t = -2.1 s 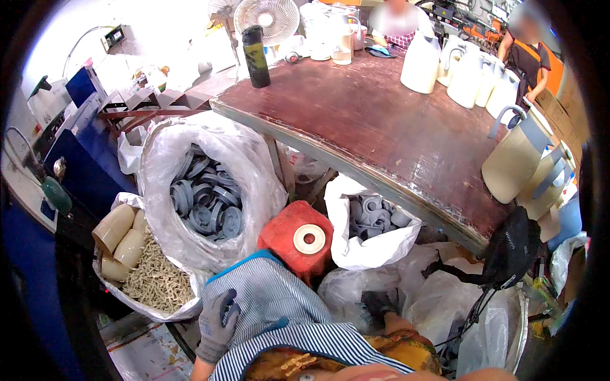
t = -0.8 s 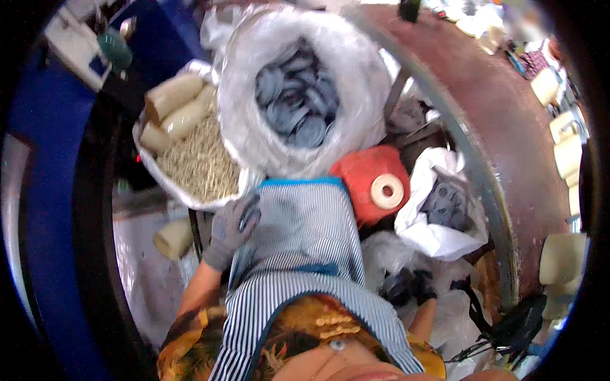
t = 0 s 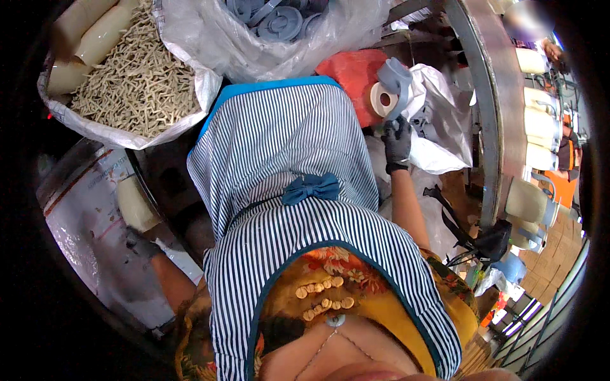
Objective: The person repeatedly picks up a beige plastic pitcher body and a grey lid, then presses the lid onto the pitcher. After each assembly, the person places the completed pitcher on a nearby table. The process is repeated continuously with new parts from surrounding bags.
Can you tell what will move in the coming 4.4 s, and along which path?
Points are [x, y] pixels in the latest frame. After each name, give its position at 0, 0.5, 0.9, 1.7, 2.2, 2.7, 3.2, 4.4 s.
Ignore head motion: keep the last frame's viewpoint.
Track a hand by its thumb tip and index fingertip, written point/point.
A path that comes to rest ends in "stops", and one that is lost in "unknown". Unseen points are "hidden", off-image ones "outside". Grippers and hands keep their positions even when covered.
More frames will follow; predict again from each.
beige plastic pitcher body: [137, 203] [113, 179] [326, 170] [257, 154] [286, 206] [318, 190] [302, 172] [317, 182]
grey pitcher lid with handle: [396, 84] [409, 100] [408, 93] [408, 93] [408, 93] [417, 79] [305, 80] [299, 101]
left hand: [137, 218]/[133, 218] [109, 221]/[110, 204] [215, 177]/[190, 142] [298, 175]/[289, 145] [198, 86]/[240, 59] [291, 129]/[296, 96] [284, 112]/[271, 84] [294, 115]/[284, 83]
right hand: [387, 126]/[397, 117] [389, 129]/[406, 104] [281, 177]/[322, 69] [274, 178]/[295, 108] [311, 202]/[292, 96] [414, 90]/[431, 80] [349, 76]/[329, 70] [335, 101]/[330, 74]

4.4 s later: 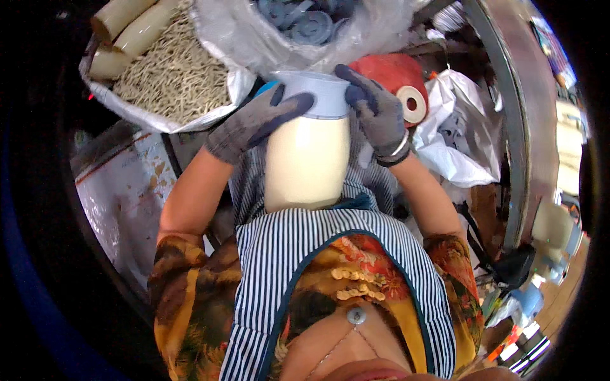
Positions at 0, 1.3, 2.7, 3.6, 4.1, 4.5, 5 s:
beige plastic pitcher body: [307, 162] [426, 74] [219, 100] [266, 95] [297, 117] [312, 133] [328, 147]
grey pitcher lid with handle: [315, 95] [433, 66] [159, 125] [204, 131] [227, 148] [232, 149] [287, 208]
cream ring-shaped disc: [411, 105] [515, 61] [409, 99] stops
grey round pitcher base: hidden hidden hidden [379, 109] [397, 111] [388, 134] hidden
left hand: [307, 107]/[302, 79] [420, 94]/[425, 43] [161, 130]/[156, 125] [195, 117]/[193, 105] [201, 116]/[227, 113] [221, 99]/[246, 107] [292, 227]/[313, 173]
right hand: [349, 96]/[344, 70] [498, 47]/[503, 33] outside [377, 128]/[387, 101] [399, 120]/[406, 89] [386, 142]/[390, 105] [362, 110]/[353, 93]

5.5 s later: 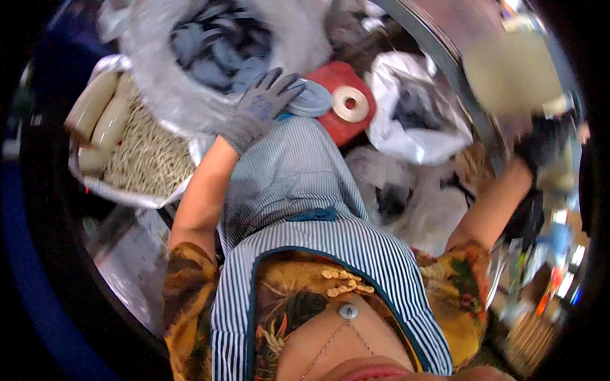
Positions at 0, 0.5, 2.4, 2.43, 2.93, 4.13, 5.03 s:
beige plastic pitcher body: [510, 74] [544, 149] stops
grey round pitcher base: [309, 98] [233, 57] [233, 68] stops
grey pitcher lid with handle: hidden hidden [340, 115] [333, 111] [350, 81] [336, 93] [336, 93]
beige plastic pitcher body: hidden hidden hidden hidden hidden [109, 277] [147, 278]
left hand: [285, 108]/[300, 84] [226, 78]/[223, 57] [340, 115]/[337, 104] [335, 111]/[335, 103] [234, 141]/[235, 125] [152, 281]/[156, 306] [145, 296]/[144, 294]
right hand: [546, 109]/[550, 97] [432, 158]/[423, 151] [405, 110]/[398, 101] [394, 120]/[392, 105] [359, 102]/[364, 93] [281, 111]/[271, 95] [271, 118]/[259, 102]

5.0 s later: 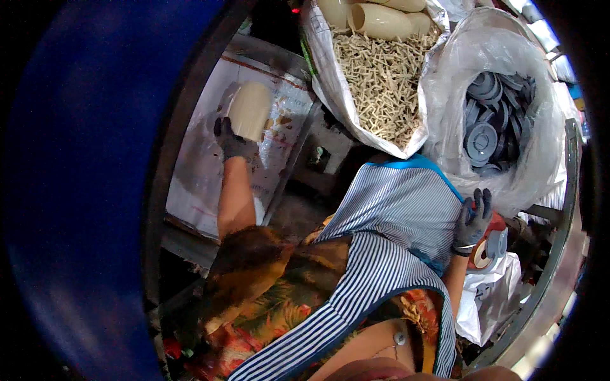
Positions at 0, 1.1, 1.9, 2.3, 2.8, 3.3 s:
grey pitcher lid with handle: [497, 245] [497, 245] [503, 237] [507, 228] [464, 188] [459, 194]
beige plastic pitcher body: [249, 111] [434, 190] [433, 199] [424, 221] [429, 223] [432, 226]
left hand: [227, 115]/[224, 112] [421, 225]/[433, 209] [451, 161]/[463, 157] [458, 175]/[460, 185] [457, 154]/[467, 182] [467, 167]/[470, 184]
right hand: [469, 201]/[480, 189] [409, 221]/[458, 191] [481, 248]/[494, 240] [508, 254]/[515, 250] [491, 211]/[483, 203] [484, 214]/[483, 204]

